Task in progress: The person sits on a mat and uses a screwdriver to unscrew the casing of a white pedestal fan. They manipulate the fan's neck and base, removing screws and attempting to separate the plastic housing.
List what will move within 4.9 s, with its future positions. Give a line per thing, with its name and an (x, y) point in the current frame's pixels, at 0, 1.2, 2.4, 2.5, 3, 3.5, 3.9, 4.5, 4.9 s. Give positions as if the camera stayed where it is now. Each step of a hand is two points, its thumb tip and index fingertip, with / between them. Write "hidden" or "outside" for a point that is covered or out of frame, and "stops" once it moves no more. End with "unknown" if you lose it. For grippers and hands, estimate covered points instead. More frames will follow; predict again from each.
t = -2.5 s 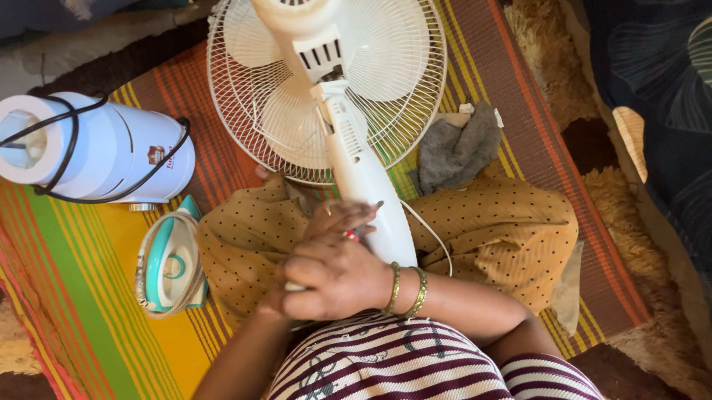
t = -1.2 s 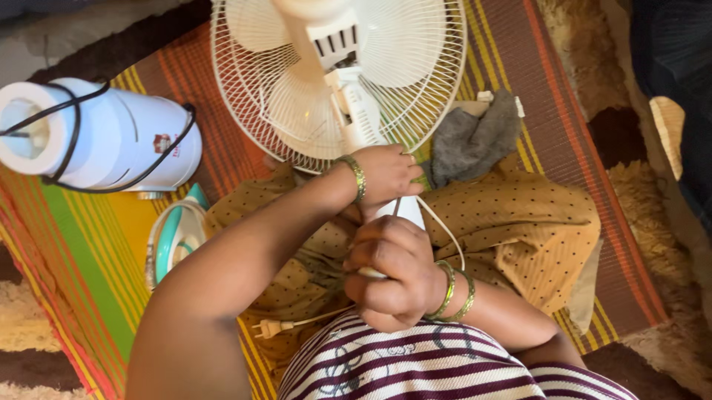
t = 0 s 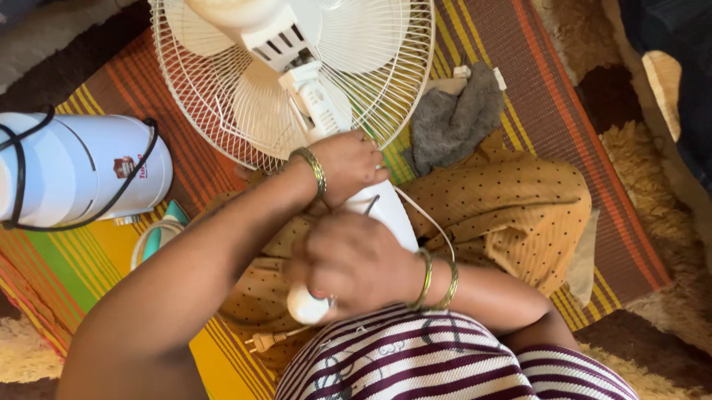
white pedestal fan: (318, 111) (318, 107) (330, 110) (328, 110) (294, 118) (312, 104) (308, 103) (305, 113) (300, 111)
screwdriver with stars-and-stripes handle: (332, 272) (295, 295) (295, 295) (273, 298) (167, 301) (252, 317) stops
left hand: (345, 195)/(365, 176) (344, 169)/(393, 151) (378, 224)/(381, 191) (372, 225)/(381, 191) (331, 227)/(357, 180) (352, 213)/(365, 181) (348, 216)/(354, 183) (355, 225)/(360, 189) (348, 225)/(366, 200)
right hand: (300, 300)/(289, 271) (389, 275)/(420, 218) (336, 290)/(362, 247) (289, 305)/(284, 281) (222, 266)/(191, 234) (347, 219)/(384, 159) (344, 212)/(376, 166) (354, 210)/(379, 171) (381, 197)/(375, 177)

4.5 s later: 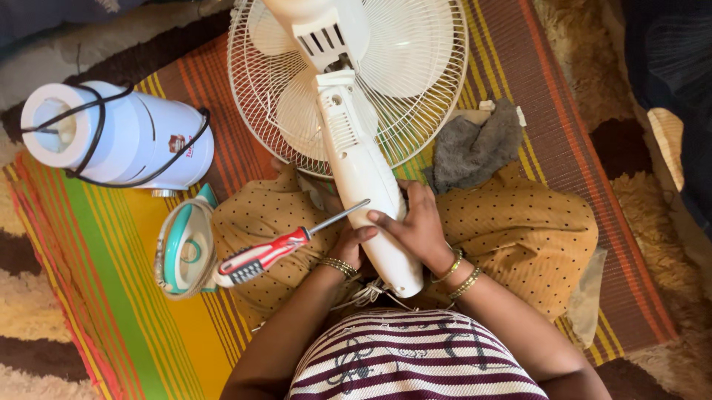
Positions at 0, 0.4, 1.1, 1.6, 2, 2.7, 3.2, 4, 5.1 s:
white pedestal fan: (343, 124) (339, 123) (352, 125) (367, 120) (374, 119) (368, 118) (358, 119) (354, 119) (337, 123)
screwdriver with stars-and-stripes handle: (280, 247) (280, 247) (280, 247) (313, 252) (299, 252) (278, 253) (249, 246) stops
left hand: (371, 231)/(380, 203) (364, 232)/(384, 215) (393, 223)/(387, 199) (407, 209)/(391, 176) (406, 206)/(381, 172) (409, 220)/(404, 189) (375, 213)/(379, 184) (377, 217)/(340, 175) (342, 209)/(293, 181)
right hand: (373, 215)/(400, 185) (399, 205)/(396, 188) (399, 193)/(403, 169) (323, 263)/(317, 228) (316, 274)/(321, 270) (318, 282)/(296, 215) (423, 179)/(411, 167) (400, 170)/(378, 167) (361, 224)/(360, 178)

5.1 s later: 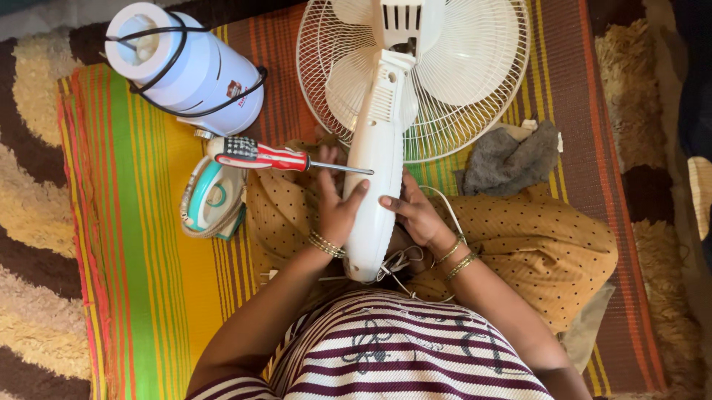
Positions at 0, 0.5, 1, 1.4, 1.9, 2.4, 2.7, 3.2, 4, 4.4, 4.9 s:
white pedestal fan: (383, 104) (387, 107) (389, 106) (388, 107) (392, 105) (396, 108) (397, 103) (393, 106) (399, 110) (397, 111) (391, 109)
screwdriver with stars-and-stripes handle: (280, 159) (278, 160) (278, 162) (289, 170) (284, 172) (313, 164) (318, 170) (317, 173) (353, 185) (322, 178) (347, 187)
left hand: (367, 183)/(327, 149) (234, 164)/(216, 125) (243, 147)/(232, 134) (235, 181)/(246, 175) (217, 130)/(234, 144) (292, 123)/(282, 116) (298, 157)/(259, 140) (310, 164)/(266, 154) (325, 161)/(334, 179) (264, 155)/(294, 153) (358, 164)/(368, 182)
right hand: (382, 201)/(388, 164) (384, 201)/(389, 163) (384, 204)/(387, 169) (389, 205)/(387, 170) (392, 201)/(389, 171) (386, 203)/(397, 169) (378, 202)/(410, 159) (377, 203)/(409, 161) (387, 205)/(409, 164) (382, 205)/(410, 165) (408, 207)/(413, 188)

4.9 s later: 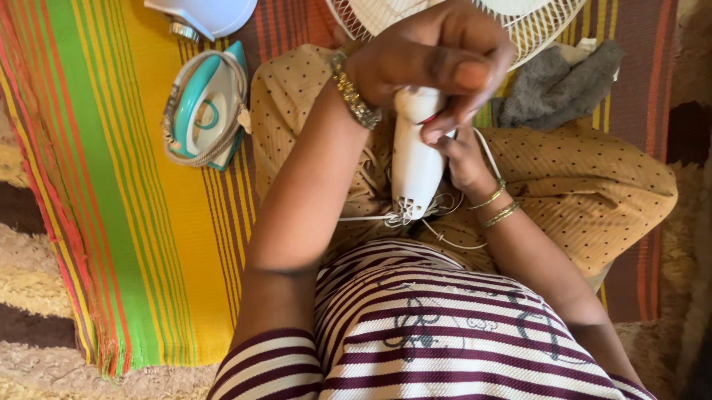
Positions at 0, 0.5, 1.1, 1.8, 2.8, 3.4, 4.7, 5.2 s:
white pedestal fan: (428, 11) (444, 25) (444, 38) (441, 42) (440, 48) (445, 42) (452, 27) outside
screwdriver with stars-and-stripes handle: (423, 109) (346, 178) (299, 220) (304, 227) (299, 227) (310, 229) (310, 229) (376, 201)
right hand: (433, 141)/(437, 119) (440, 130)/(459, 95) (436, 190)/(432, 161) (424, 196)/(428, 149) (425, 200)/(430, 153) (432, 199)/(421, 173) (435, 194)/(443, 152) (410, 198)/(437, 167)

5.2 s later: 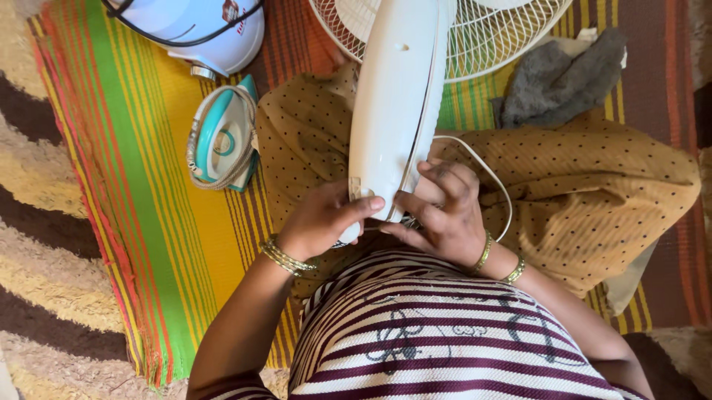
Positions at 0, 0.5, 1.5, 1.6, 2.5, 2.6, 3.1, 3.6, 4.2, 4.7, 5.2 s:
white pedestal fan: (409, 28) outside outside outside outside outside outside outside outside outside outside
screwdriver with stars-and-stripes handle: (348, 233) (313, 228) (314, 233) (314, 233) (316, 232) (318, 231) (313, 235) (286, 229) (255, 231) (333, 204) (493, 161)
left hand: (379, 204)/(378, 202) (317, 143)/(348, 155) (320, 144)/(350, 161) (320, 144)/(350, 162) (319, 152)/(344, 163) (321, 155)/(343, 163) (311, 161)/(331, 168) (298, 169)/(310, 179) (252, 181)/(279, 166) (228, 307)/(159, 194) (394, 185)/(343, 129)
right hand: (385, 226)/(402, 196) (364, 180)/(395, 152) (365, 190)/(387, 158) (365, 191)/(386, 157) (356, 197)/(382, 168) (355, 195)/(383, 168) (364, 206)/(371, 178) (344, 204)/(344, 180) (378, 208)/(371, 199) (334, 237)/(323, 187) (499, 172)/(552, 78)

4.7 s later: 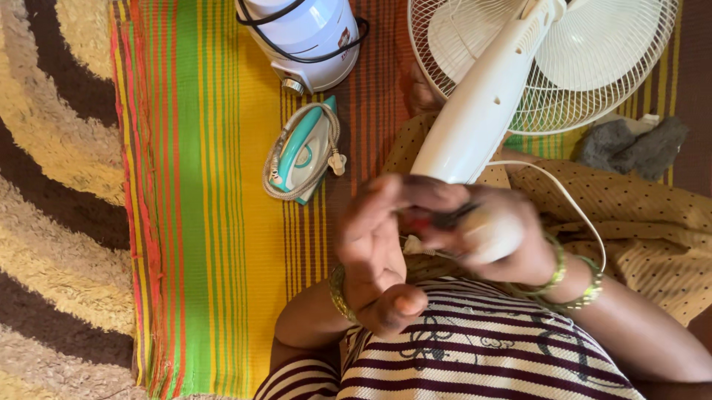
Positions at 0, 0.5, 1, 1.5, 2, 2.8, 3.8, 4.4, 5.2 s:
white pedestal fan: (514, 53) (519, 40) (515, 59) (522, 65) (511, 69) (525, 81) (560, 57) (568, 64) (568, 74)
screwdriver with stars-and-stripes handle: (451, 222) (617, 207) (598, 238) (465, 222) (424, 226) (571, 330) outside outside (681, 328)
left hand: (422, 282)/(386, 177) (469, 222)/(429, 165) (480, 227)/(452, 182) (482, 239)/(465, 194) (477, 236)/(471, 194) (516, 236)/(509, 217) (610, 244)/(602, 224) (619, 249)/(602, 211) (613, 243)/(600, 223)
right hand: (447, 251)/(441, 207) (622, 216)/(681, 153) (581, 246)/(618, 201) (457, 244)/(483, 186) (439, 249)/(434, 202) (541, 333)/(543, 301) (688, 390)/outside outside (640, 345)/(697, 386)

